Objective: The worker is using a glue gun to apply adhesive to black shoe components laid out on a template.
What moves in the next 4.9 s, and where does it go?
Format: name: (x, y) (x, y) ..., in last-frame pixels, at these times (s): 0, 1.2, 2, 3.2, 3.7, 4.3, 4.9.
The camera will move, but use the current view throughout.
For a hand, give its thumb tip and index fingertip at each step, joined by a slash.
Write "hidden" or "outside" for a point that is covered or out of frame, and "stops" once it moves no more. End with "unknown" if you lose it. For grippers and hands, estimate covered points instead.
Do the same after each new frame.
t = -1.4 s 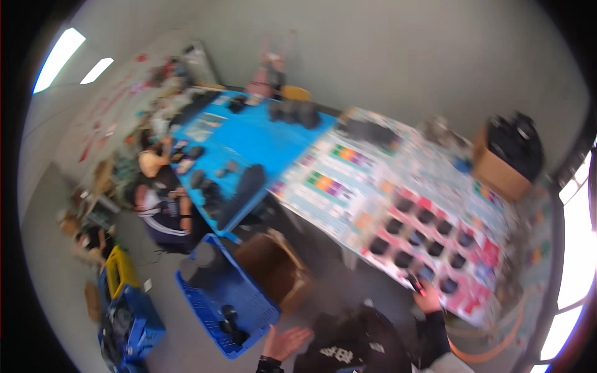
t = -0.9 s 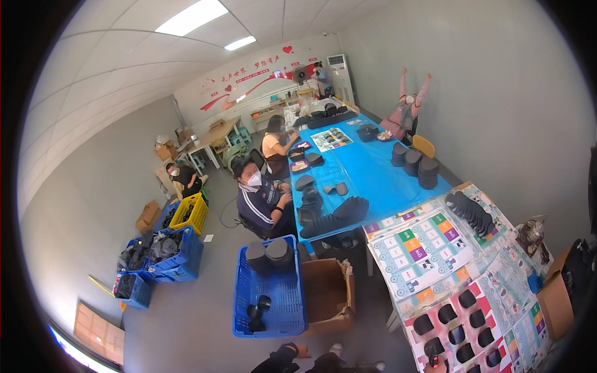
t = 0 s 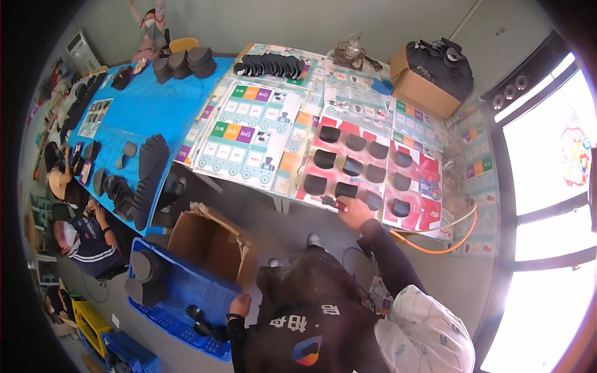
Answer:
glue spray gun with hoses: (334, 203) (354, 195) (348, 193) (341, 196) (339, 193) (345, 201) (337, 204)
left hand: (248, 294)/(246, 293) (171, 297)/(136, 291) (192, 311)/(145, 307) (252, 289)/(250, 287) (246, 283)/(246, 281) (209, 286)/(219, 280) (229, 283)/(208, 276)
right hand: (342, 207)/(340, 201) (357, 201)/(356, 193) (346, 199)/(349, 190) (342, 197)/(336, 189) (343, 199)/(341, 191) (350, 205)/(346, 198) (342, 206)/(341, 200)

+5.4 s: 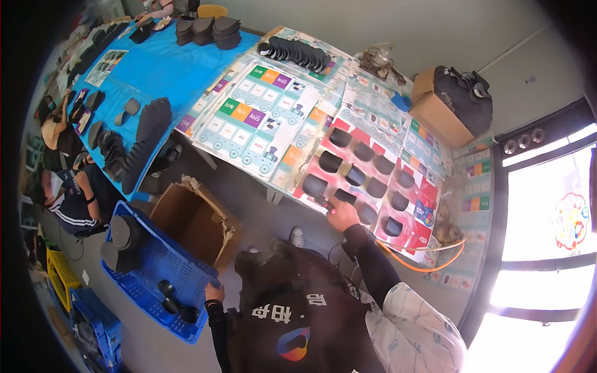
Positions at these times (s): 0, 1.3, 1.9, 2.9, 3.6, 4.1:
glue spray gun with hoses: (326, 204) (335, 207) (340, 188) (344, 174) (349, 178) (351, 180)
left hand: (223, 283)/(210, 280) (220, 284)/(209, 280) (215, 287)/(207, 285) (225, 262)/(224, 265) (226, 258)/(225, 258) (220, 247)/(216, 246)
right hand: (331, 209)/(330, 201) (343, 212)/(341, 206) (337, 193)/(336, 188) (348, 183)/(341, 176) (352, 190)/(349, 183) (354, 192)/(350, 185)

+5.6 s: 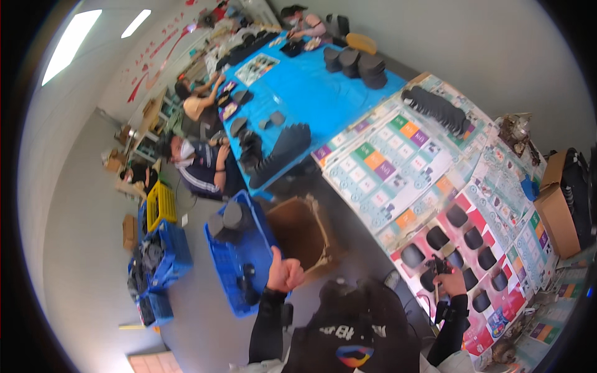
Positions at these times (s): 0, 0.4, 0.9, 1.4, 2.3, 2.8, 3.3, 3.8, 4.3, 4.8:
glue spray gun with hoses: (440, 269) (433, 264) (435, 255) (431, 253) (444, 277) (444, 296) (446, 278) (445, 270) (446, 273) (437, 252)
left hand: (271, 246)/(288, 273) (306, 280)/(300, 275) (313, 287)/(312, 285) (316, 290)/(313, 288) (323, 287)/(321, 284) (310, 287)/(308, 284) (239, 298)/(216, 259) (230, 299)/(210, 267) (238, 241)/(252, 275) (312, 313)/(307, 316)
right hand: (437, 280)/(443, 268) (430, 273)/(434, 267) (438, 260)/(438, 256) (434, 263)/(432, 256) (443, 286)/(442, 280) (438, 306)/(438, 297) (443, 289)/(442, 282) (443, 279)/(441, 274) (439, 282)/(442, 278) (440, 259)/(438, 261)

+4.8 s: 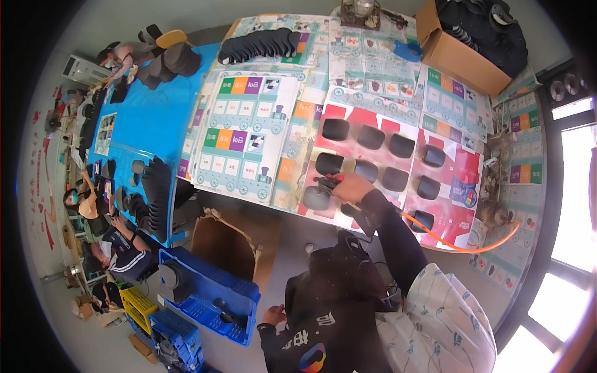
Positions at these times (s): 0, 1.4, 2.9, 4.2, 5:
glue spray gun with hoses: (330, 183) (343, 184) (344, 175) (351, 176) (339, 141)
left hand: (283, 303)/(284, 307) (285, 297)/(287, 299) (275, 291)/(279, 292) (271, 287)/(275, 288) (262, 274)/(266, 276)
right hand: (338, 189)/(339, 190) (348, 191)/(347, 190) (348, 180)/(345, 171) (356, 181)/(354, 173) (347, 142)/(347, 143)

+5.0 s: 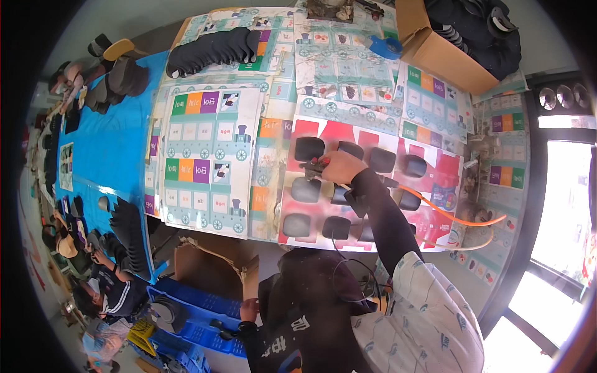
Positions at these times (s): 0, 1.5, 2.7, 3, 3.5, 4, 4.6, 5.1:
glue spray gun with hoses: (315, 169) (335, 170) (327, 166) (326, 167) (334, 165) (336, 160) (319, 128) (319, 126)
right hand: (325, 171)/(323, 169) (343, 182)/(343, 178) (333, 168)/(330, 157) (334, 172)/(331, 160) (339, 170)/(335, 161) (343, 166)/(340, 157) (332, 136)/(330, 133) (338, 137)/(334, 133)

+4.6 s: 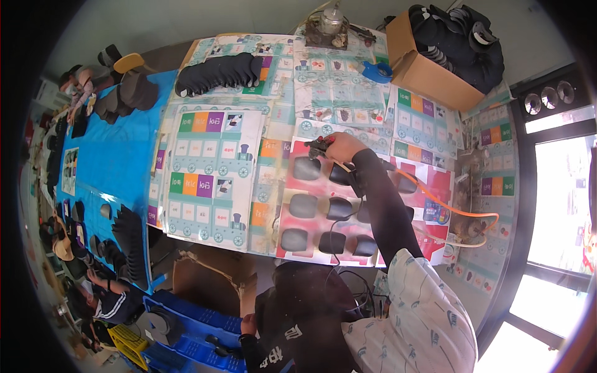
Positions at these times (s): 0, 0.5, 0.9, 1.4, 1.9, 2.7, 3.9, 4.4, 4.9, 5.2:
glue spray gun with hoses: (319, 147) (319, 146) (321, 140) (331, 148) (332, 154) (384, 280) (354, 256) (351, 262) (353, 262) (356, 260)
left hand: (254, 312)/(254, 312) (255, 311)/(255, 312) (255, 310)/(256, 310) (255, 309)/(256, 310) (257, 311)/(258, 312) (262, 310)/(265, 310) (282, 323)/(282, 320) (287, 323)/(284, 320) stops
right hand: (330, 154)/(329, 152) (336, 155)/(333, 153) (333, 149)/(335, 148) (341, 155)/(343, 157) (343, 162)/(346, 165) (385, 290)/(384, 274) (353, 260)/(355, 251) (351, 264)/(348, 256) (356, 264)/(351, 256) (360, 264)/(356, 254)

